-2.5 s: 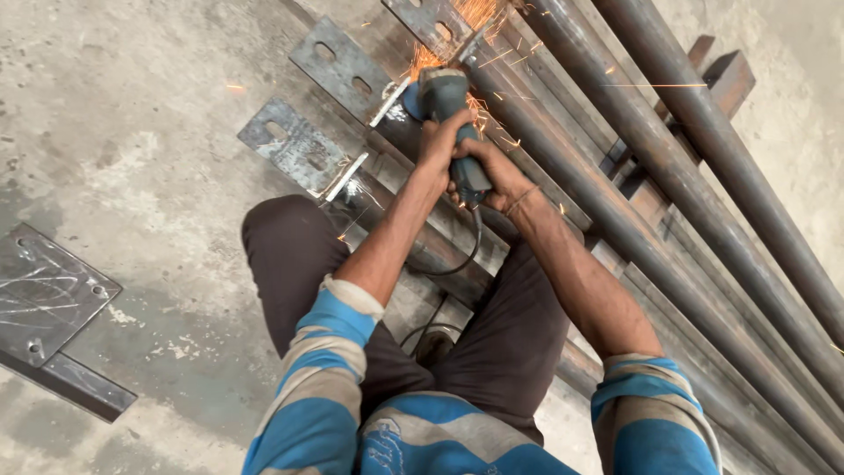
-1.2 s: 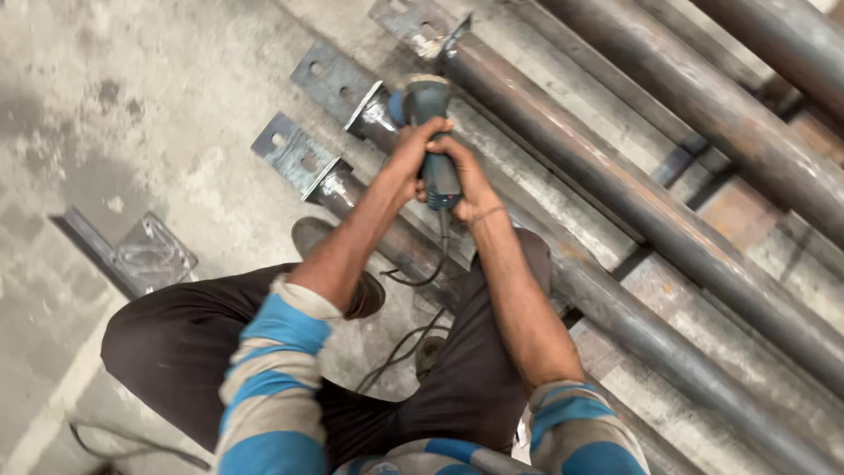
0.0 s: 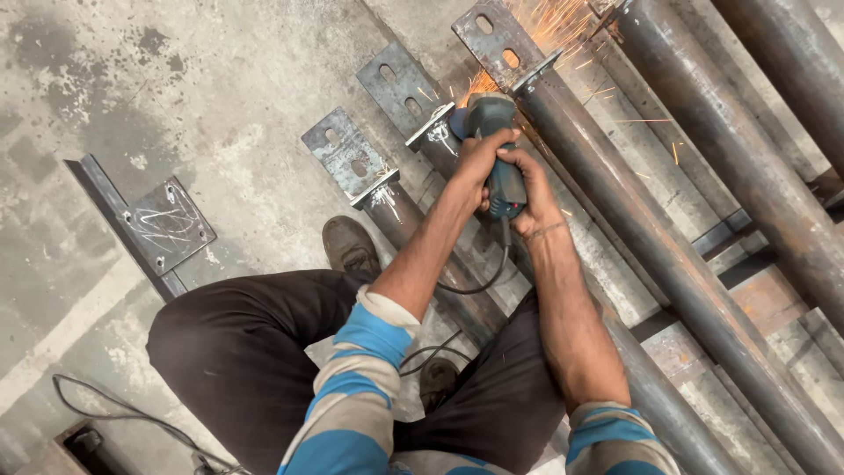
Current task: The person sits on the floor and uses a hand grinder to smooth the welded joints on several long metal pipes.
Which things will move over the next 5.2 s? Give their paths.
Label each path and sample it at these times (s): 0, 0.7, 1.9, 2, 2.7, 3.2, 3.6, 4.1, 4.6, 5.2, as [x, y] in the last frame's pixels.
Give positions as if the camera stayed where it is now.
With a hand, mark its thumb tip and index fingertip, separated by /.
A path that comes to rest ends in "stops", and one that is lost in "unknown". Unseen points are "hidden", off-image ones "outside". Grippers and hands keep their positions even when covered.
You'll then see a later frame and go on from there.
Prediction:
dark teal angle grinder: [497, 148] [503, 152] [465, 176] [466, 178] [468, 173] [469, 164] [465, 161] [473, 165] [452, 170] [436, 178]
left hand: [513, 127]/[511, 148] [514, 126]/[519, 143] [480, 177]/[470, 168] [479, 179]/[468, 171] [481, 174]/[464, 168] [486, 150]/[482, 167] [478, 144]/[477, 158] [485, 147]/[482, 167] [463, 162]/[451, 162] [459, 182]/[454, 184]
right hand: [504, 149]/[488, 159] [518, 149]/[499, 151] [462, 199]/[445, 206] [462, 200]/[445, 205] [468, 198]/[451, 204] [478, 172]/[462, 181] [471, 168]/[457, 177] [477, 165]/[462, 177] [453, 186]/[441, 195] [436, 215]/[436, 208]

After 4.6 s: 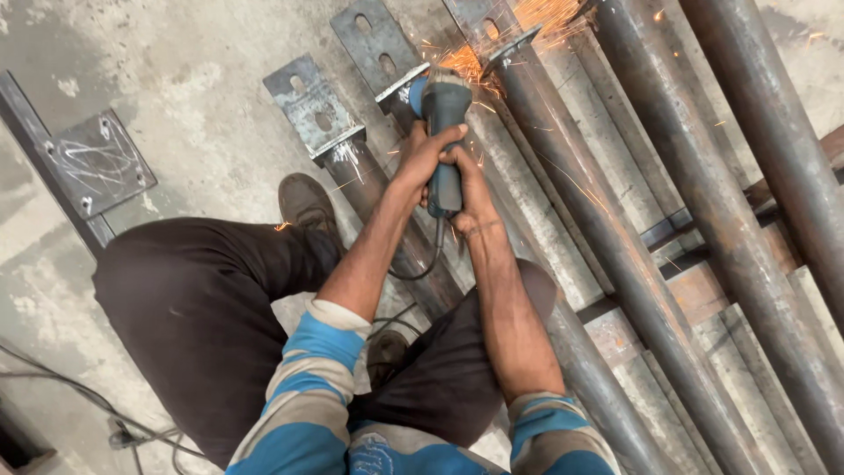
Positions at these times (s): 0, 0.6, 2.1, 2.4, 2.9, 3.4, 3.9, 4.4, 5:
dark teal angle grinder: [444, 135] [425, 141] [337, 82] outside [270, 18] [258, 1] outside outside [221, 0]
black grinder power cord: [426, 270] [426, 270] [327, 250] [460, 166] [544, 228] [422, 198] [508, 170] [470, 197] [590, 307]
left hand: [458, 128]/[440, 127] [449, 148]/[442, 151] [342, 98]/[366, 82] [250, 6]/outside [260, 1]/outside outside outside outside outside
right hand: [445, 152]/[429, 161] [423, 181]/[421, 173] [334, 272]/[340, 257] [495, 192]/[498, 177] [616, 237]/[627, 246] [611, 251]/[622, 252] [529, 220]/[556, 205] [416, 190]/[422, 189] [628, 392]/[624, 384]

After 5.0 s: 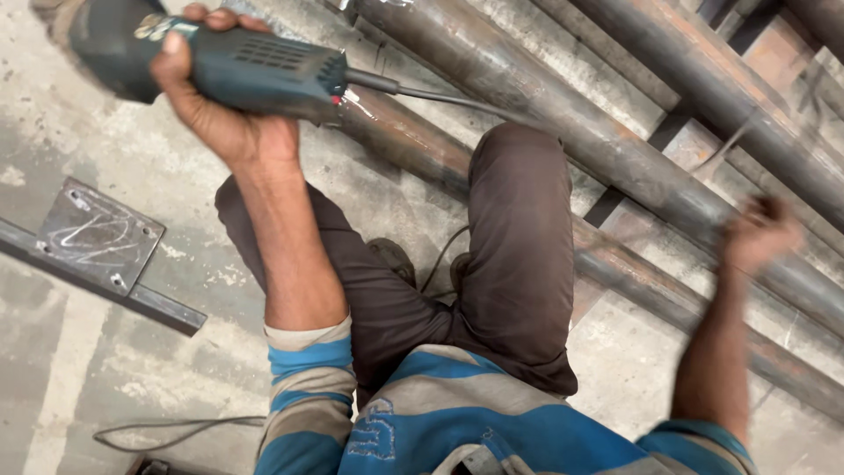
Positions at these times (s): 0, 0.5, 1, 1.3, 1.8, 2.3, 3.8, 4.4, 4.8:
dark teal angle grinder: [195, 59] [361, 87] [464, 9] outside outside outside outside outside [462, 65]
black grinder power cord: [719, 156] [815, 37] stops
left hand: [175, 44]/[188, 17] [364, 73]/[382, 55] outside outside outside outside outside outside [482, 37]/[446, 69]
right hand: [755, 203]/[748, 196] [786, 203]/[800, 208] [784, 91]/[792, 103] [775, 85]/[773, 98] [706, 105]/[717, 110] [717, 99]/[725, 101] [530, 38]/[521, 32] [528, 33]/[519, 33] [507, 89]/[502, 91]

